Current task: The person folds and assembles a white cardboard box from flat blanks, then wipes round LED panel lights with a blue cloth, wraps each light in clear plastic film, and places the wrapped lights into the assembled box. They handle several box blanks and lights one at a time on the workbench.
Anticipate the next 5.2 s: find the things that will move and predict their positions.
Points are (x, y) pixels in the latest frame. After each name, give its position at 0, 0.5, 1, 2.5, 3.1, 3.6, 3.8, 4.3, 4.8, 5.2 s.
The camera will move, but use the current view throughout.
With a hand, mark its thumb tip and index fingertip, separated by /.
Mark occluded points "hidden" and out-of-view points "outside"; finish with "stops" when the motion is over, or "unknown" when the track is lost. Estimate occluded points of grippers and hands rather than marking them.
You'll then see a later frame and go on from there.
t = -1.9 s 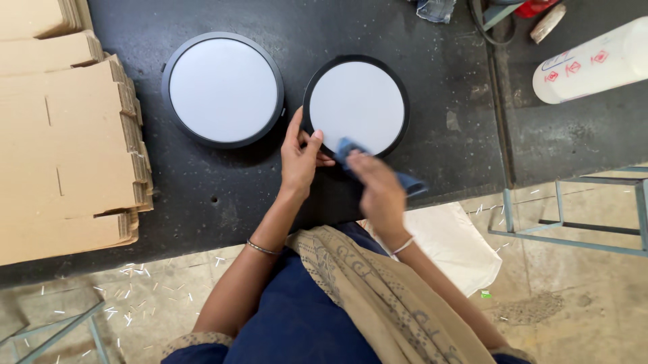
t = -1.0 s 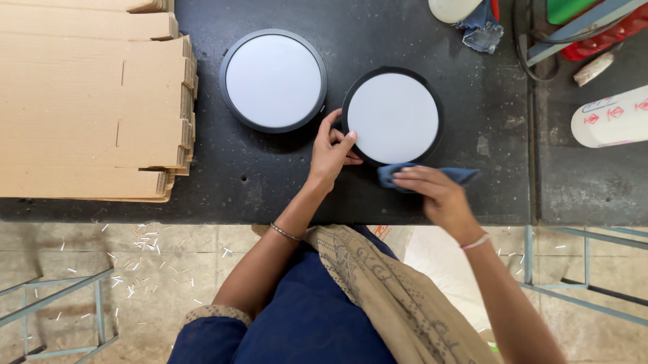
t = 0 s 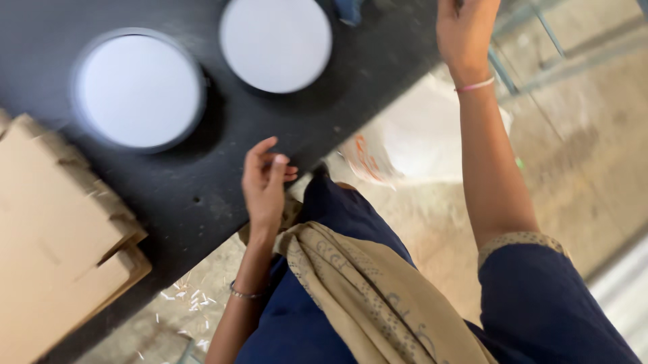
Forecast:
clear plastic bag: hidden hidden hidden (412, 168) (349, 225) (354, 230) (360, 228) (328, 197) (45, 182) (16, 215)
left hand: (281, 157)/(274, 141) (295, 178)/(292, 164) (328, 128)/(327, 125) (391, 189)/(374, 161) (382, 291)/(401, 269) (297, 245)/(290, 227) (292, 233)/(296, 222) (255, 204)/(257, 197) outside outside

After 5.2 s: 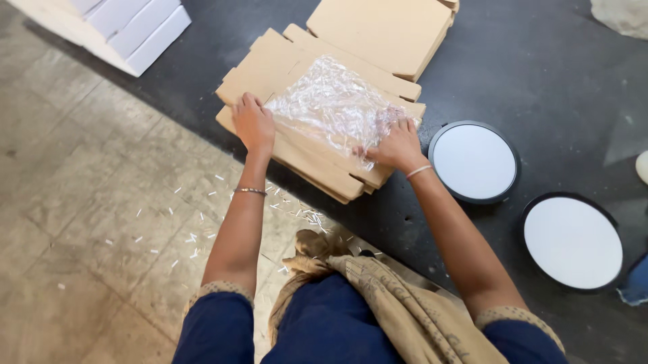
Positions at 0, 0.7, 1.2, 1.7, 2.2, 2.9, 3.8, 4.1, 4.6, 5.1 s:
round LED panel light: (473, 162) (469, 160) (476, 159) (452, 183) (398, 184) (347, 132) (356, 109) (349, 126) (348, 112) (355, 115)
clear plastic bag: (334, 109) (343, 126) (332, 114) (330, 113) (329, 129) (343, 127) (365, 92) (360, 91) (351, 88) (363, 99)
left hand: (265, 100)/(256, 90) (345, 101)/(337, 74) (385, 155)/(389, 116) (388, 126)/(384, 111) (409, 161)/(409, 138) (399, 175)/(402, 139) (335, 99)/(343, 95) (320, 50)/(334, 55) (319, 6)/(343, 11) (359, 61)/(361, 58)
right hand: (354, 152)/(381, 112) (425, 179)/(430, 164) (497, 200)/(492, 178) (517, 191)/(505, 184) (453, 184)/(442, 181) (402, 150)/(406, 134) (439, 146)/(438, 135) (396, 100)/(389, 94) (375, 83)/(363, 71) (388, 93)/(379, 81)

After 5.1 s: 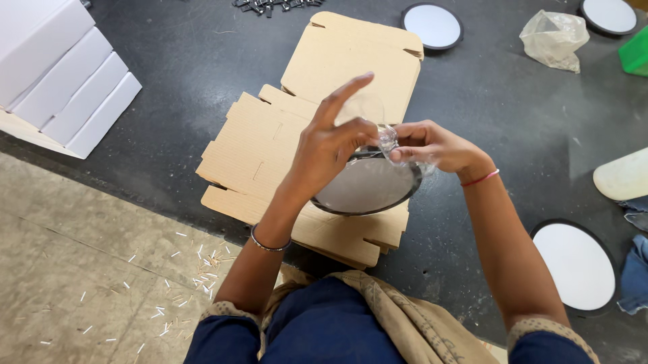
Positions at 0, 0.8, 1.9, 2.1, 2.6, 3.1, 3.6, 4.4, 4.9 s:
round LED panel light: (367, 183) (372, 206) (361, 200) (360, 200) (366, 201) (365, 206) (351, 200) (357, 204) (373, 201)
clear plastic bag: (373, 167) (373, 189) (356, 181) (358, 188) (374, 199) (372, 207) (359, 200) (360, 202) (375, 200)
left hand: (370, 136)/(376, 135) (384, 141)/(378, 134) (353, 185)/(333, 148) (352, 189)/(331, 157) (347, 198)/(369, 187) (359, 195)/(373, 176) (363, 234)/(360, 194) (340, 202)/(358, 188) (358, 207)/(357, 186)
right hand: (394, 156)/(377, 141) (368, 181)/(370, 159) (375, 192)/(366, 172) (377, 193)/(369, 172) (386, 199)/(359, 172) (375, 199)/(360, 169) (364, 187)/(359, 161) (363, 187)/(363, 172) (378, 194)/(361, 184)

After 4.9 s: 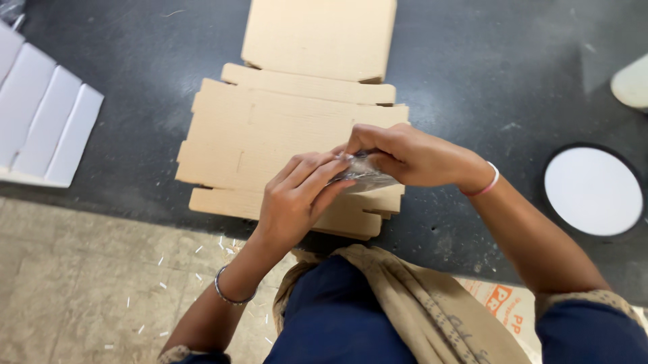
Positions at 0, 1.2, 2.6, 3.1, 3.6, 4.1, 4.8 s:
round LED panel light: (360, 174) (482, 111) hidden (488, 126) stops
clear plastic bag: (362, 172) (479, 107) hidden (487, 128) stops
clear plastic bag: hidden hidden hidden hidden (540, 341) (401, 339) (349, 319)
left hand: (348, 181)/(342, 160) (436, 260)/(450, 240) (503, 260)/(491, 242) (541, 267)/(546, 252) (467, 356)/(457, 342) (325, 345)/(330, 343) (304, 309)/(293, 284)
right hand: (368, 162)/(347, 156) (503, 126)/(520, 120) (490, 315)/(485, 322) (619, 360)/(609, 353) outside (475, 290)/(481, 288) (415, 287)/(419, 282)

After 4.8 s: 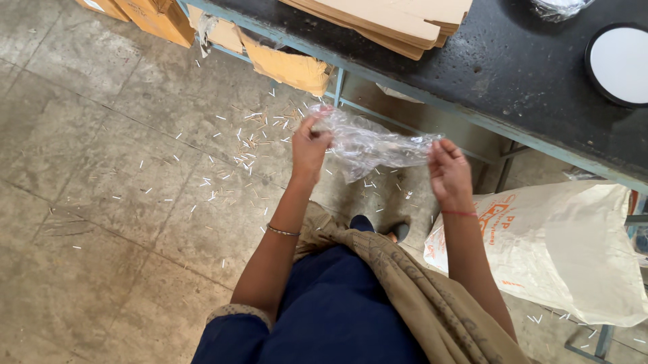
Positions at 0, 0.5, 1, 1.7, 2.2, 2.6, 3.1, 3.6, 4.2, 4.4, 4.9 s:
round LED panel light: (621, 65) (621, 65) (621, 65) (621, 65) (621, 65) (621, 65) (621, 65) outside (572, 142) (563, 146) (560, 126)
clear plastic bag: (375, 144) (369, 152) (416, 147) (460, 107) (525, 80) (490, 84) (489, 84) (478, 79) (503, 76) (518, 77) (523, 72)
left hand: (333, 133)/(330, 106) (372, 158)/(397, 122) (372, 212)/(377, 203) (379, 110)/(376, 100) (471, 60)/(488, 21) (501, 76)/(489, 45) (538, 76)/(512, 41) (507, 110)/(528, 72) (564, 100)/(553, 87) (585, 117)/(579, 99) (554, 116)/(558, 99)
right hand: (438, 141)/(443, 137) (382, 162)/(371, 151) (374, 128)/(414, 75) (440, 150)/(519, 96) (491, 120)/(567, 69) (511, 124)/(554, 100) (603, 120)/(618, 103) outside (611, 156)/(598, 152) (599, 154)/(587, 149) (590, 147)/(579, 143)

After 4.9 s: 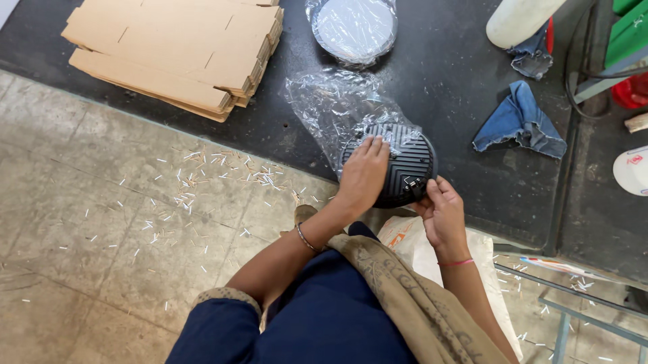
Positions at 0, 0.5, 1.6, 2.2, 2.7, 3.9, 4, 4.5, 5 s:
round LED panel light: (391, 165) (388, 166) (381, 136) (376, 119) (378, 114) (358, 94) (360, 94) (348, 107) (335, 128)
clear plastic bag: (344, 116) (340, 117) (377, 126) (381, 126) (390, 125) (369, 76) (370, 76) (361, 103) (353, 122)
left hand: (384, 156)/(386, 139) (388, 163)/(382, 147) (391, 180)/(387, 175) (349, 193)/(359, 130) (384, 174)/(410, 155) outside outside (363, 24)/(383, 44) (346, 109)/(363, 78)
right hand: (433, 181)/(424, 177) (429, 181)/(421, 177) (409, 172)/(407, 165) (403, 154)/(421, 134) (440, 204)/(447, 190) (395, 67)/(380, 62) (392, 76)/(382, 67) (379, 114)/(385, 112) (369, 129)/(372, 128)

